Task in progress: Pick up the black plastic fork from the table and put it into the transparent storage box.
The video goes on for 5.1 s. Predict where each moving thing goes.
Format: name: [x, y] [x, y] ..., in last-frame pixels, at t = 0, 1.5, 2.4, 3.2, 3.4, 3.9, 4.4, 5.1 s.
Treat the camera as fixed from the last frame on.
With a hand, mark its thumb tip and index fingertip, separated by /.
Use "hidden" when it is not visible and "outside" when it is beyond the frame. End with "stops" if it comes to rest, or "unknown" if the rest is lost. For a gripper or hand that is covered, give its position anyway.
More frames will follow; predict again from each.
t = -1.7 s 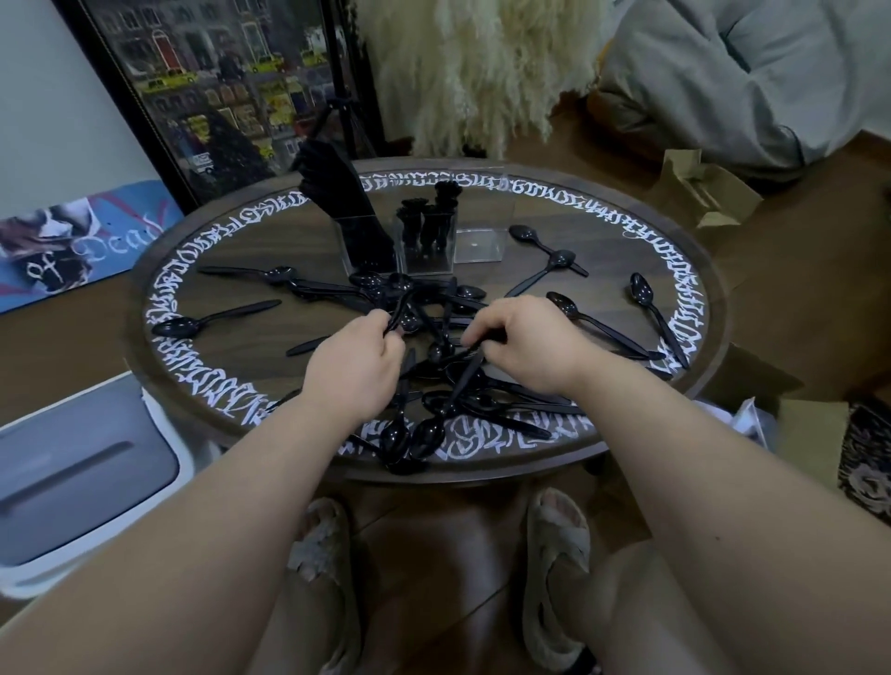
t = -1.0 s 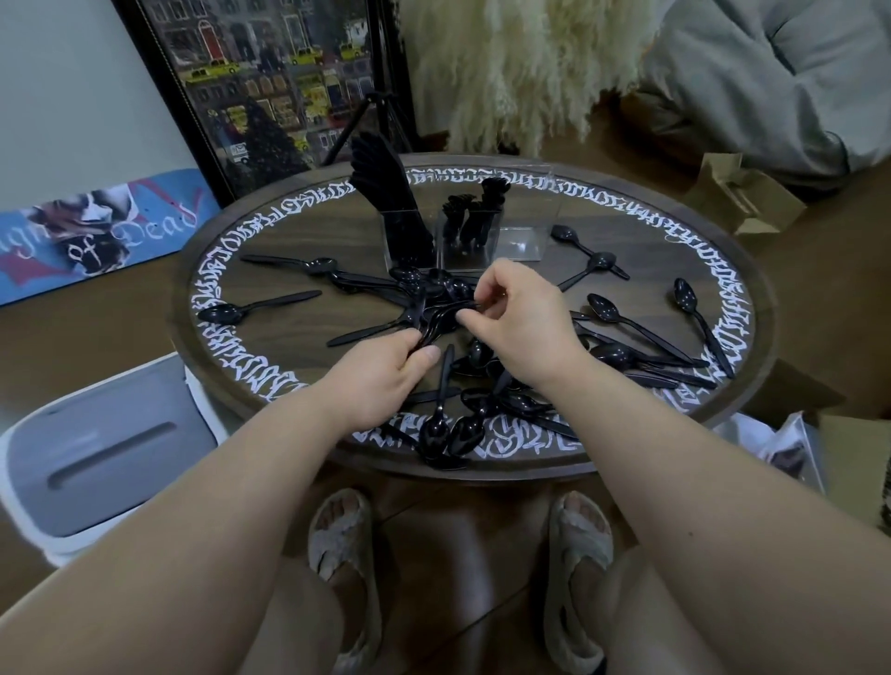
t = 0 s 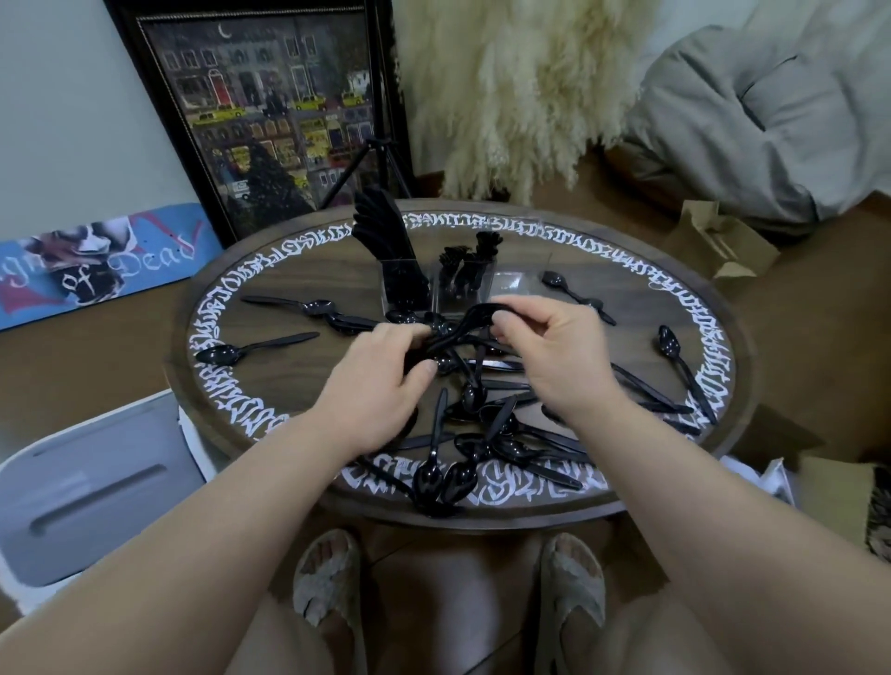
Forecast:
bunch of black plastic forks: [452, 334] [469, 265] stops
black plastic fork: hidden [571, 376] [571, 376] [571, 376] [577, 378] [599, 353] [526, 384] [428, 400]
left hand: [428, 358]/[429, 328] [452, 267]/[458, 224] [449, 255]/[458, 224] [477, 384]/[480, 345] [534, 407]/[530, 362] [488, 385]/[485, 350] [373, 426]/[362, 377] [343, 461]/[347, 431]
right hand: [496, 316]/[486, 300] [488, 258]/[480, 235] [490, 257]/[479, 229] [612, 368]/[607, 365] [597, 374]/[598, 369] [599, 352]/[599, 355] [516, 422]/[534, 389] [416, 425]/[426, 409]

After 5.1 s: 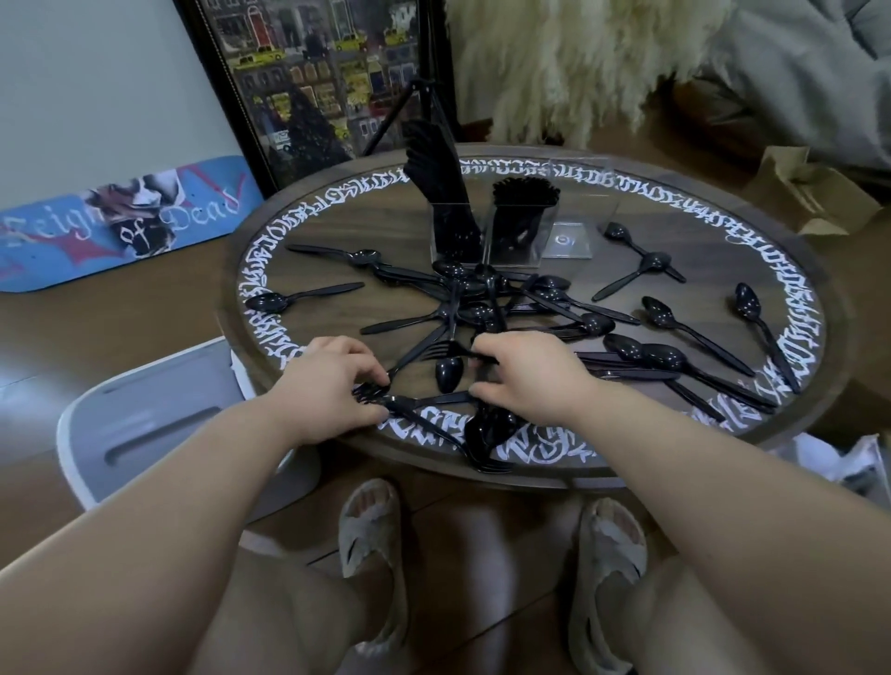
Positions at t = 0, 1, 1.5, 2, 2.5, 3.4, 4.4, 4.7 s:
black plastic fork: [476, 355] [505, 313] [520, 307] [533, 296] [588, 280] [578, 275] [556, 327] [543, 341]
black plastic fork: [404, 363] [351, 321] [359, 279] [425, 335] [453, 308] [466, 310] [453, 391] [455, 358]
black plastic fork: [418, 419] [418, 419] [418, 419] [418, 419] [418, 419] [418, 419] [475, 433] [483, 375]
left hand: [390, 412]/[393, 383] [355, 320]/[355, 317] [360, 283]/[369, 270] [414, 313]/[432, 319] [451, 312]/[471, 294] [461, 311]/[473, 285] [451, 415]/[459, 396] [460, 383]/[449, 379]
right hand: [466, 380]/[476, 363] [495, 315]/[500, 305] [518, 313]/[517, 301] [522, 314]/[527, 331] [563, 311]/[572, 314] [542, 302]/[537, 307] [534, 357]/[550, 361] [519, 361]/[522, 366]

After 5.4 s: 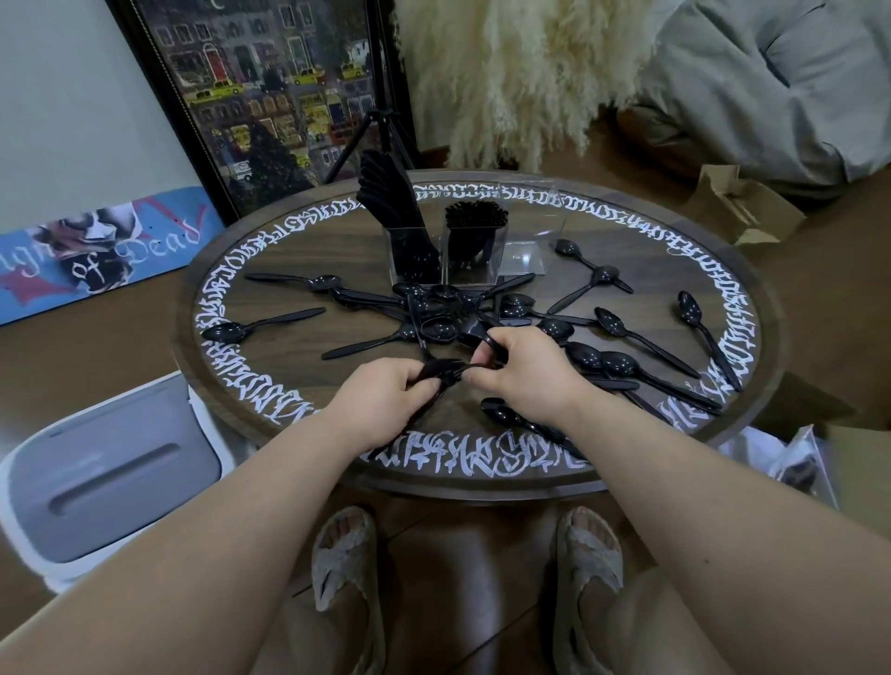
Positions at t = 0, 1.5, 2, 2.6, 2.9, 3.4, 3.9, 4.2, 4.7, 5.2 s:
black plastic fork: [493, 347] [469, 343] [457, 355] [460, 317] [529, 147] [497, 210] [493, 223] stops
black plastic fork: [429, 372] [426, 351] [457, 355] [460, 317] [529, 147] [497, 210] [493, 223] stops
black plastic fork: [434, 373] [426, 351] [457, 355] [461, 317] [529, 146] [497, 210] [493, 223] stops
black plastic spoon: hidden hidden hidden hidden hidden [578, 380] [578, 380] [578, 380] [578, 380] [557, 378]
left hand: [438, 377]/[441, 393] [420, 352]/[430, 368] [451, 367]/[450, 384] [451, 333]/[447, 341] [436, 240]/[419, 187] [472, 242]/[467, 187] [470, 259]/[466, 195] [504, 353]/[511, 309] [535, 427]/[553, 370] [509, 414]/[509, 402]
right hand: [463, 370]/[477, 372] [475, 343]/[480, 334] [471, 340]/[463, 310] [504, 293]/[490, 280] [593, 118]/[585, 99] [517, 186]/[504, 180] [549, 229]/[536, 162] [619, 328]/[613, 300] [559, 396]/[573, 370] [571, 389]/[579, 378]

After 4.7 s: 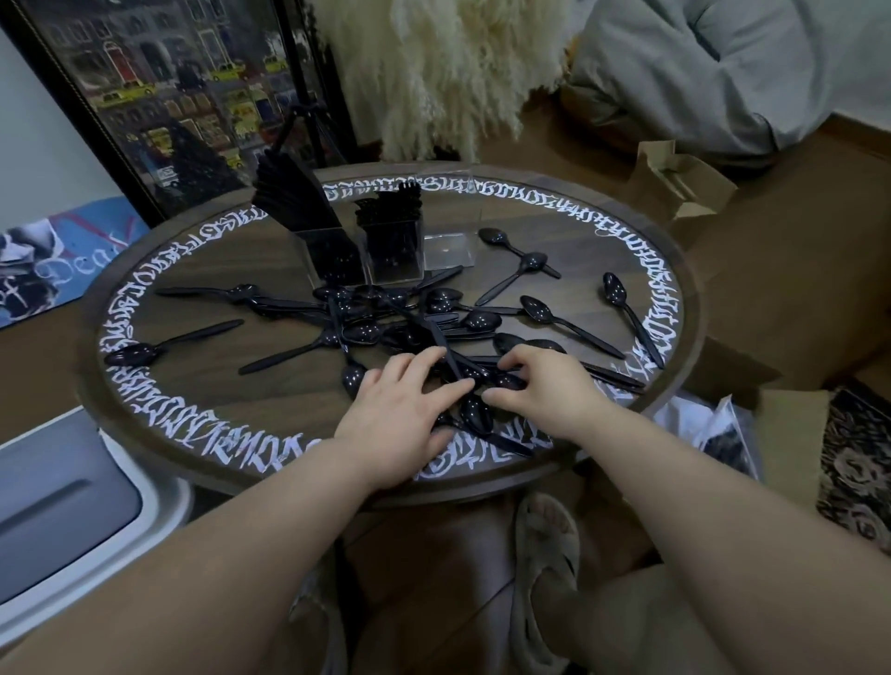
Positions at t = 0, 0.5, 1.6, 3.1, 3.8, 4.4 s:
black plastic spoon: [480, 433] [466, 423] [324, 366] [354, 331] [356, 336] [361, 331]
black plastic spoon: [490, 376] [475, 374] [402, 391] [385, 262] [376, 331] [372, 324]
left hand: [459, 425]/[474, 365] [435, 414]/[434, 402] [326, 374]/[326, 346] [346, 329]/[365, 339] [343, 341]/[363, 358] [351, 336]/[363, 335]
right hand: [482, 391]/[498, 362] [494, 383]/[502, 371] [426, 398]/[442, 398] [409, 296]/[409, 297] [388, 334]/[401, 324] [403, 312]/[385, 299]

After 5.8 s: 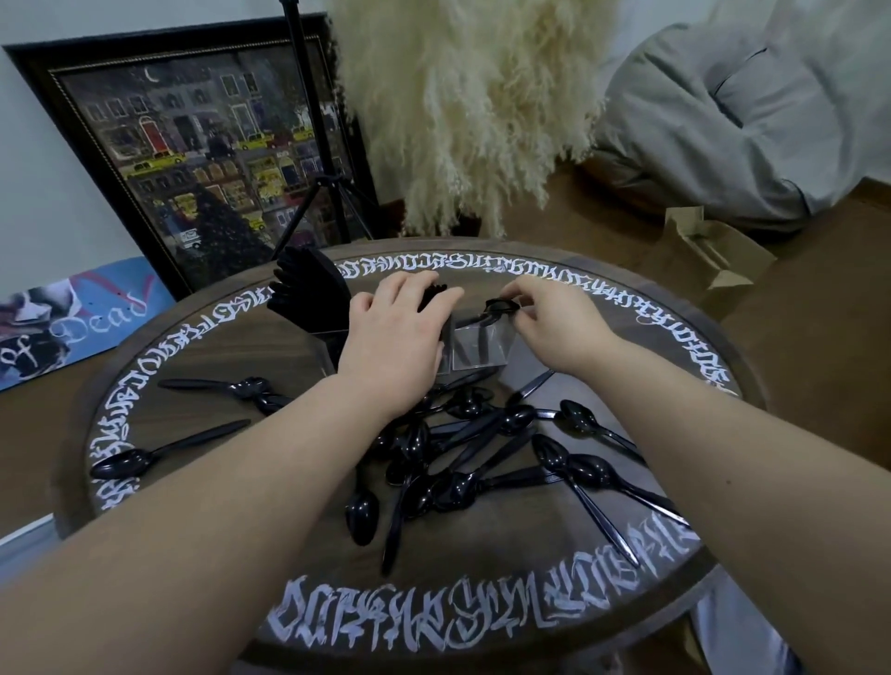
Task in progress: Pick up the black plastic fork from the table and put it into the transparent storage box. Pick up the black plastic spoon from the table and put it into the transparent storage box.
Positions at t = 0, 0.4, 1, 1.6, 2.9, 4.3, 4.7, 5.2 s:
black plastic spoon: [532, 385] [532, 385] [553, 394] [575, 345] [388, 472] [367, 418] [391, 428] [387, 432]
black plastic spoon: [550, 350] [550, 350] [550, 350] [560, 367] [388, 472] [368, 418] [391, 428] [387, 432]
black plastic spoon: [684, 423] [684, 423] [684, 423] [664, 392] [499, 424] [461, 460] [412, 439] [386, 434]
left hand: [435, 340]/[453, 283] [480, 380]/[496, 339] [537, 390]/[530, 383] [581, 369]/[541, 347] [393, 479]/[398, 521] [345, 439]/[370, 444] [368, 450]/[382, 483] [385, 460]/[395, 466]
right hand: [519, 308]/[501, 294] [578, 329]/[567, 290] [559, 392]/[562, 371] [652, 396]/[663, 402] [462, 439]/[465, 430] [448, 420]/[437, 424] [408, 442]/[424, 431] [435, 418]/[411, 401]

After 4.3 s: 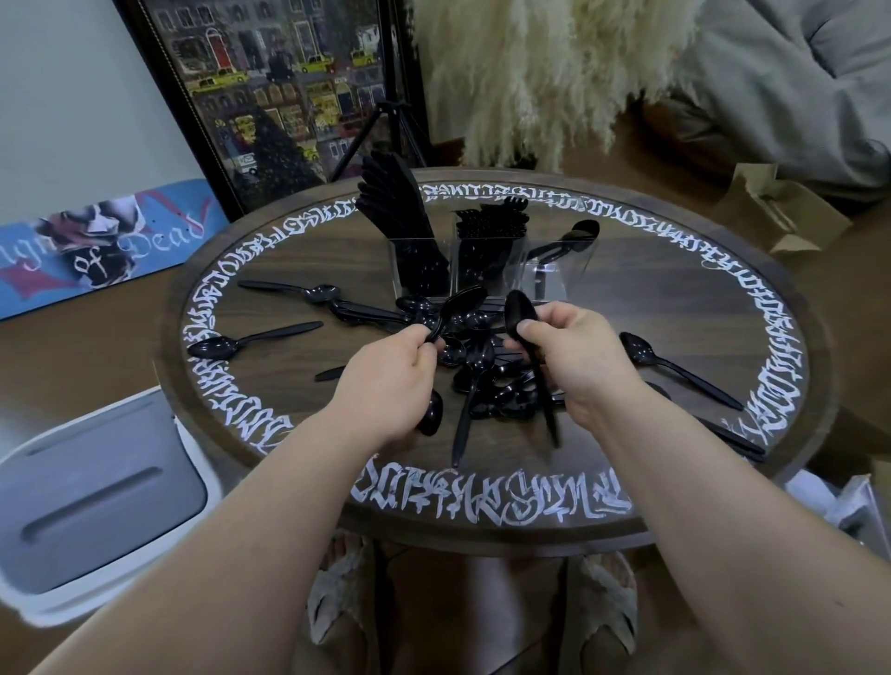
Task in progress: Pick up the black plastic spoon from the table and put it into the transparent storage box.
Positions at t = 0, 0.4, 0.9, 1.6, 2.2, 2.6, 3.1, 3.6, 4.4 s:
black plastic spoon: [445, 317] [469, 326] [464, 331] [630, 142] [565, 234] [564, 241] [562, 238] [553, 242] [553, 242]
black plastic spoon: [445, 317] [469, 326] [464, 331] [632, 140] [566, 233] [565, 240] [562, 238] [553, 242] [553, 242]
black plastic spoon: [535, 359] [491, 335] [464, 331] [631, 141] [565, 234] [564, 241] [562, 238] [553, 242] [553, 242]
black plastic spoon: [253, 338] [253, 338] [253, 338] [253, 338] [253, 338] [253, 338] [253, 338] [253, 338] [318, 362]
left hand: [425, 334]/[444, 344] [446, 345]/[458, 375] [462, 355]/[466, 365] [515, 245]/[513, 189] [557, 229]/[566, 194] [550, 244]/[557, 226] [547, 248]/[551, 222] [367, 354]/[362, 313] [281, 360]/[289, 334]
right hand: [521, 327]/[513, 327] [484, 340]/[502, 330] [510, 321]/[490, 302] [718, 103]/[708, 79] [584, 240]/[577, 203] [576, 237]/[577, 218] [587, 252]/[585, 211] [427, 332]/[415, 296] [371, 338]/[360, 334]

